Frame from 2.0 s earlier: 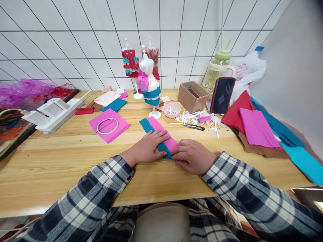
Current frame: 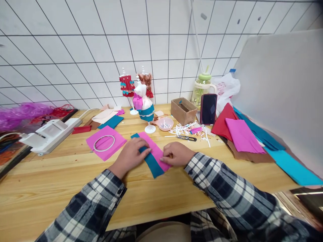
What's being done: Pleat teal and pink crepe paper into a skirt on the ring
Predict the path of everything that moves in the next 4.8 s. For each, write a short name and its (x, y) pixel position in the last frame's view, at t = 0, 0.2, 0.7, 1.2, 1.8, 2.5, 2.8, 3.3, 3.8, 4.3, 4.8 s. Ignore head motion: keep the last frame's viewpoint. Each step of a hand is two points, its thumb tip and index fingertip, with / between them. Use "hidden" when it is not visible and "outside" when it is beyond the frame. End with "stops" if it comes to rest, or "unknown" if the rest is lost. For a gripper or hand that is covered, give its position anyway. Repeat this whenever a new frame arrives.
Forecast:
teal and pink crepe paper strip: (151, 154) (154, 157) (157, 174) (154, 173) (153, 170) (152, 173) stops
black craft knife: (187, 138) (187, 138) (187, 138) (187, 138) (182, 136) (163, 141) (161, 143) (161, 145) (161, 146) hidden hidden
left hand: (152, 151)/(150, 149) (152, 156)/(152, 148) (155, 143)/(153, 140) (158, 143)/(156, 135) (156, 142)/(158, 142) (158, 145)/(161, 143) (158, 145)/(161, 144) (159, 147)/(161, 148) (159, 147)/(161, 147) (161, 149)/(162, 151) (162, 150)/(162, 153)
right hand: (161, 160)/(166, 162) (160, 160)/(155, 156) (165, 148)/(165, 143) (163, 144)/(163, 144) (184, 138)/(186, 139) (166, 141)/(165, 145) (164, 146)/(165, 148) (163, 147)/(165, 150) stops

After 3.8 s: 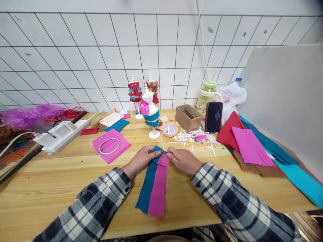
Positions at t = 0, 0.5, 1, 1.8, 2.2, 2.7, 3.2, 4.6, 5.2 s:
black craft knife: (165, 153) hidden hidden hidden hidden hidden hidden (163, 153) (178, 141)
left hand: (163, 153)/(165, 153) (165, 156)/(165, 157) (166, 157)/(165, 159) (164, 153)/(165, 157) (163, 152)/(164, 158) (164, 155)/(164, 160) (165, 154)/(166, 160) (166, 156)/(163, 164) (163, 153)/(163, 151)
right hand: (167, 154)/(169, 157) (165, 155)/(168, 157) (165, 155)/(168, 157) (165, 155)/(167, 157) (164, 153)/(166, 157) (164, 154)/(166, 157) (164, 154)/(167, 157) (164, 154)/(166, 158) (176, 144)/(178, 144)

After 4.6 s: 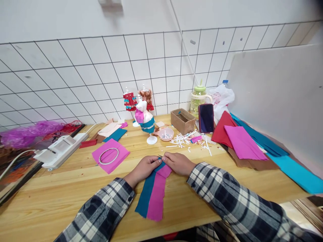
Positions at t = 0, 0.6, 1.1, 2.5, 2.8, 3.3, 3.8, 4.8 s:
black craft knife: (161, 157) (174, 145) hidden (167, 157) stops
left hand: (164, 160)/(162, 168) (161, 158)/(161, 156) (161, 156)/(162, 159) (160, 155)/(161, 157) (161, 156)/(161, 157) (161, 156)/(161, 157) (161, 156)/(160, 157) (158, 154)/(159, 154)
right hand: (162, 158)/(165, 163) (173, 148)/(175, 147) (171, 146)/(168, 146) (167, 152)/(169, 163) (166, 153)/(166, 163) (167, 152)/(167, 163) (165, 153)/(164, 161) (165, 152)/(168, 163)

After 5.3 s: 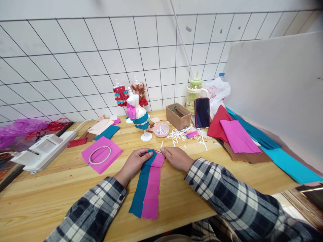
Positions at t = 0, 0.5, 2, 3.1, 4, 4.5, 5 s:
teal and pink crepe paper strip: (148, 183) (148, 183) (148, 183) (148, 183) (161, 187) stops
black craft knife: (159, 152) (159, 153) (165, 145) (191, 137) stops
left hand: (155, 154)/(156, 153) (156, 154)/(156, 156) (156, 154)/(154, 152) (153, 153)/(152, 148) (163, 177)/(162, 169) (159, 155)/(159, 154) (158, 156)/(157, 153)
right hand: (161, 149)/(162, 157) (160, 149)/(163, 160) (166, 145)/(168, 148) (157, 151)/(155, 149) (166, 153)/(167, 148) (162, 154)/(161, 151) (162, 155)/(157, 148)

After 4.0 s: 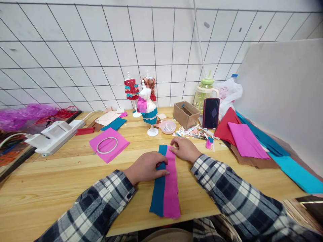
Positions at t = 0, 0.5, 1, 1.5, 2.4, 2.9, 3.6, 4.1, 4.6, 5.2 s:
thin white tape ring: (107, 145) (107, 145) (107, 145) (107, 145) (107, 145) (107, 145) (102, 140) (108, 132) (160, 138) (159, 139)
left hand: (168, 172)/(167, 164) (165, 151)/(164, 149) (164, 151)/(162, 149) (162, 149)/(163, 149) (154, 152)/(162, 150) (136, 139)/(140, 135) (109, 141)/(107, 143) (120, 137)/(120, 129) (164, 148)/(166, 143) (163, 150)/(166, 144)
right hand: (171, 149)/(173, 145) (168, 150)/(167, 147) (167, 151)/(162, 144) (168, 148)/(165, 148) (176, 150)/(167, 151) (176, 142)/(171, 141) (186, 140)/(179, 138) (177, 140)/(172, 134) (167, 146)/(166, 136) (168, 145)/(168, 142)

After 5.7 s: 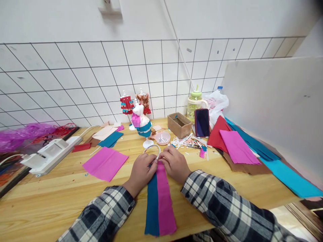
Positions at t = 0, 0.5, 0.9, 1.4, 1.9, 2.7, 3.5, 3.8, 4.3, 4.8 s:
thin white tape ring: (152, 155) (117, 157) stops
left hand: (158, 160)/(158, 164) (124, 154)/(121, 157) (158, 164)/(159, 163) (157, 160)/(161, 161) (156, 162)/(161, 160) (153, 162)/(156, 164) (154, 162)/(156, 163) (154, 163)/(155, 166) (155, 165)/(157, 167) (155, 163)/(157, 164)
right hand: (160, 159)/(158, 159) (165, 153)/(162, 154) (160, 160)/(159, 160) (163, 155)/(160, 152) (159, 162)/(158, 160) (158, 162)/(153, 162) (159, 162)/(155, 160) (159, 163)/(157, 163) (159, 164)/(158, 164) (173, 152)/(168, 151)

